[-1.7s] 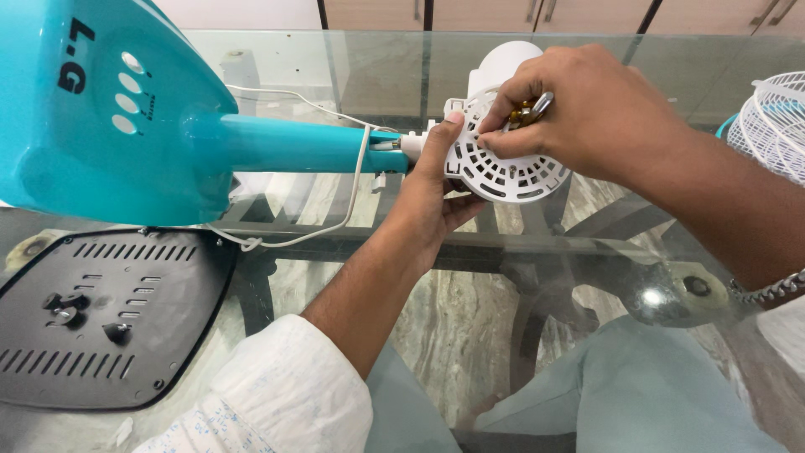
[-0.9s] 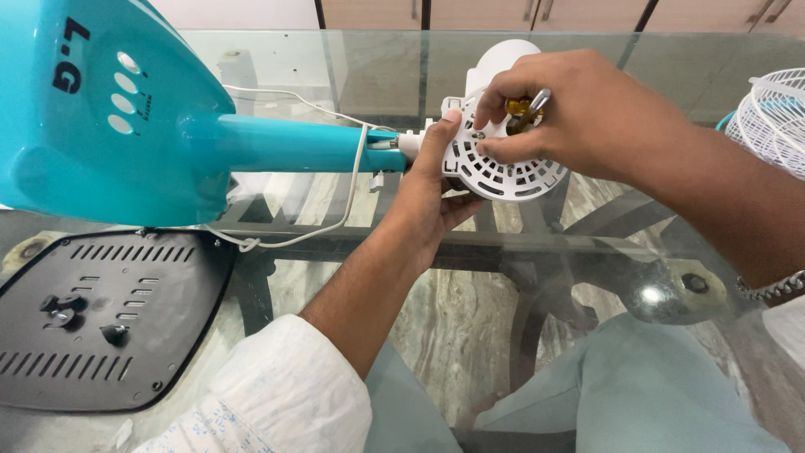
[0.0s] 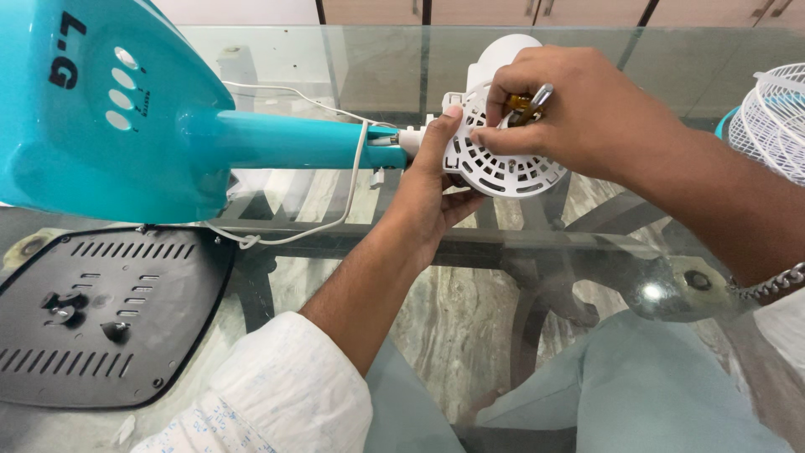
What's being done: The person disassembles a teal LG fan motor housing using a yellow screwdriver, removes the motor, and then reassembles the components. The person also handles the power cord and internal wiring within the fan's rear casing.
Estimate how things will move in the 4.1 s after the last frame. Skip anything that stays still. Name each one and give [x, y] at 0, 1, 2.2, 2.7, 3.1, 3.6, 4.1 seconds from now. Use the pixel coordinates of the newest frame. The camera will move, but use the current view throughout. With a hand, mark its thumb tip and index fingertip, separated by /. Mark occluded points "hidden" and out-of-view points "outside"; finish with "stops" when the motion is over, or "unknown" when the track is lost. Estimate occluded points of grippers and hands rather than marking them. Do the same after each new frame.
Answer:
yellow screwdriver: [521, 106] hidden [547, 49] [535, 62] [538, 55] [524, 48] [511, 53]

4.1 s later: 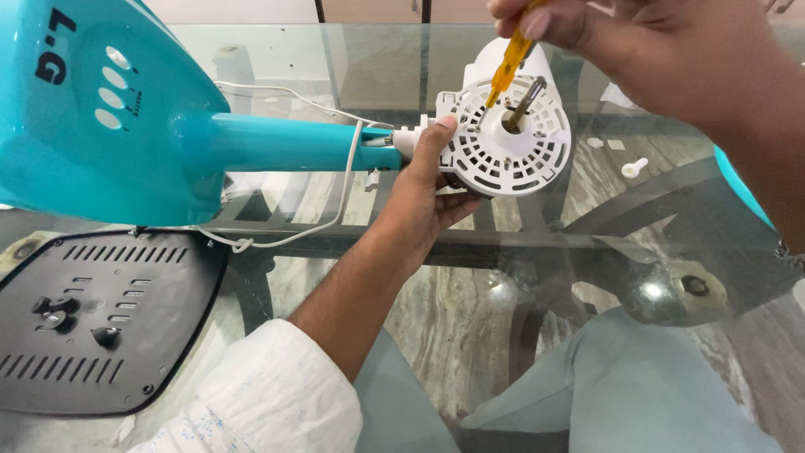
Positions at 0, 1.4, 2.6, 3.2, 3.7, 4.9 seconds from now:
yellow screwdriver: [514, 53] [512, 59] [519, 89] [512, 80] [522, 70] [513, 61]
right hand: [535, 36]/[527, 25] [533, 54]/[535, 35] [532, 104]/[542, 60] [525, 86]/[533, 49] [537, 70]/[549, 43] [527, 76]/[534, 53]

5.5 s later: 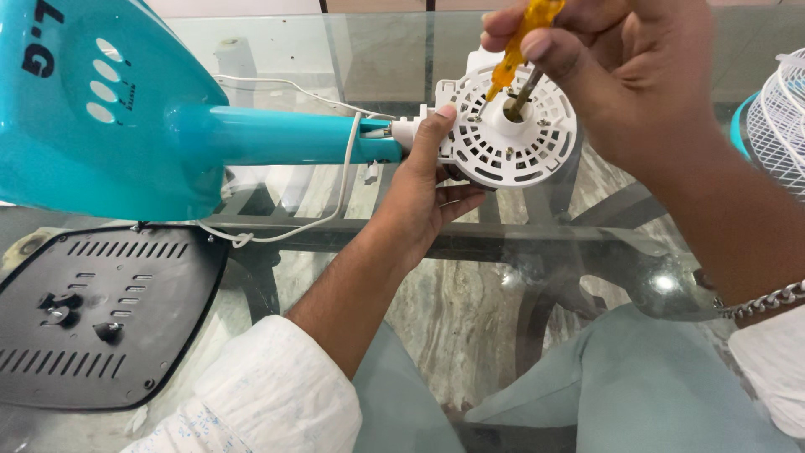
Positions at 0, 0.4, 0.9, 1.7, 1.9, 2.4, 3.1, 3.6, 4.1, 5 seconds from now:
teal LG fan body with motor: [228, 135] [226, 134] [228, 131] [229, 129] [231, 131] [230, 130] [236, 132] stops
yellow screwdriver: [518, 50] [510, 56] [540, 53] [544, 53] [550, 22] [678, 85] [633, 173] [642, 153] stops
left hand: [443, 112]/[470, 143] [443, 110]/[473, 140] [444, 110]/[470, 139] [441, 109]/[471, 140] [444, 111]/[473, 137] [437, 113]/[464, 131] [440, 105]/[466, 124] [449, 111]/[479, 135] [462, 128]/[481, 155] [458, 125]/[477, 144]
right hand: [545, 55]/[542, 31] [552, 53]/[560, 31] [540, 49]/[563, 37] [522, 25]/[564, 33] [557, 6]/[593, 10] [662, 98]/[681, 86] [597, 160]/[619, 155] [512, 188]/[530, 113] [528, 183]/[548, 104] [514, 201]/[546, 105]

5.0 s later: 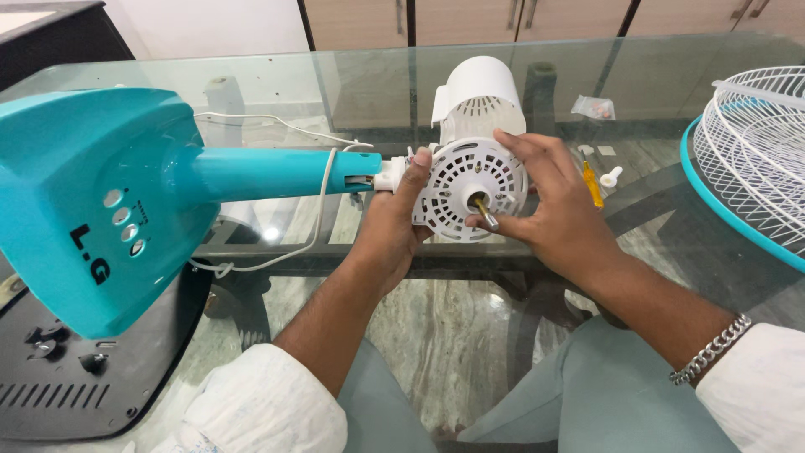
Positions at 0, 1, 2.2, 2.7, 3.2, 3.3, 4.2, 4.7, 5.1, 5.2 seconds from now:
teal LG fan body with motor: [219, 175] [219, 171] [217, 173] [219, 160] [223, 164] [223, 163] [221, 148] stops
white motor rear cover: [481, 98] [481, 98] [472, 105] [457, 107] [449, 114] [448, 113] [452, 122] [458, 139] stops
left hand: [419, 157]/[442, 171] [401, 154]/[434, 181] [381, 158]/[419, 165] [396, 156]/[420, 163] [405, 157]/[422, 171] [405, 157]/[424, 172] [387, 157]/[406, 177] [380, 154]/[396, 149] [397, 158]/[394, 147] [398, 158]/[396, 145]
right hand: [478, 223]/[497, 136] [528, 158]/[537, 139] [504, 153]/[511, 81] [487, 169]/[495, 85] [492, 174]/[492, 89] [492, 179]/[487, 95] [520, 206]/[504, 120] [500, 112]/[492, 101] [490, 114]/[488, 105] [490, 109]/[487, 100]

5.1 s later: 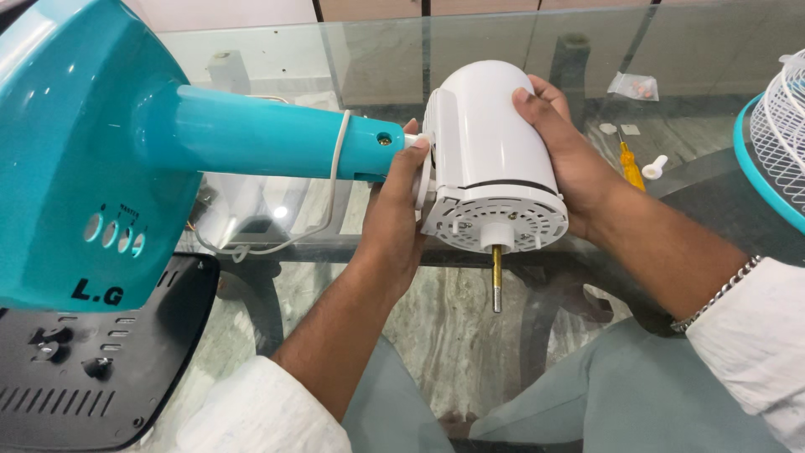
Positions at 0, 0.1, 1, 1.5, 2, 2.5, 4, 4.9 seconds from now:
teal LG fan body with motor: [216, 131] [217, 131] [214, 148] [209, 151] [210, 147] [208, 148] [212, 164] [229, 148]
white motor rear cover: [492, 131] [493, 128] [481, 142] [472, 141] [469, 137] [466, 136] [467, 99] [476, 87]
left hand: [418, 143]/[411, 129] [419, 144]/[414, 128] [383, 141]/[433, 146] [365, 145]/[397, 134] [362, 146]/[401, 136] [355, 138]/[391, 127] [486, 207]/[465, 157] [486, 200]/[464, 154]
right hand: [525, 93]/[518, 83] [525, 88]/[517, 77] [506, 110]/[513, 91] [568, 224]/[510, 95] [534, 157]/[499, 113] [527, 152]/[496, 112] [530, 135]/[511, 134] [585, 151]/[513, 102]

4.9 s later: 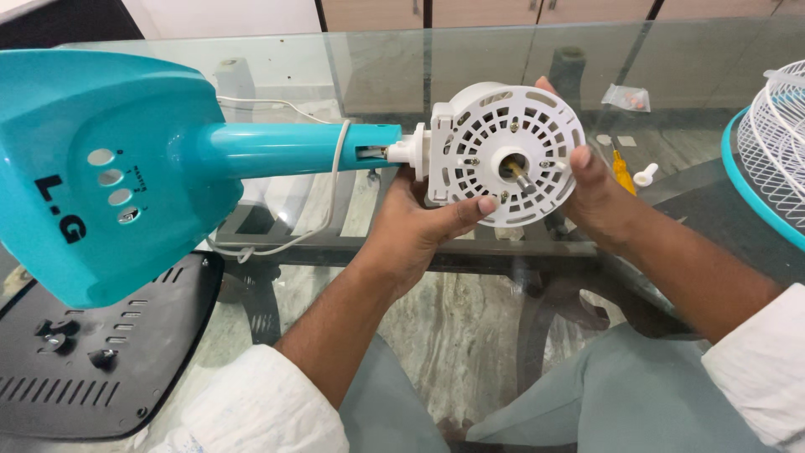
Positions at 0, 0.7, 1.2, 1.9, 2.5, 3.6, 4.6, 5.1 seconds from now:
teal LG fan body with motor: [241, 150] [242, 142] [203, 143] [218, 171] [213, 171] [220, 176] [231, 83] [219, 110]
white motor rear cover: [478, 94] hidden hidden hidden hidden hidden [498, 172] [489, 166]
left hand: [487, 202]/[466, 159] [465, 190]/[440, 145] [424, 186]/[408, 128] [411, 164]/[462, 138] [416, 153]/[450, 140] [448, 181]/[441, 133] [412, 163]/[441, 130] [405, 163]/[437, 122]
right hand: [582, 155]/[514, 110] [570, 188]/[523, 153] [552, 181]/[485, 161] [579, 139]/[504, 129] [562, 166]/[508, 149] [591, 146]/[519, 134] [540, 121]/[505, 122] [538, 115]/[474, 135]

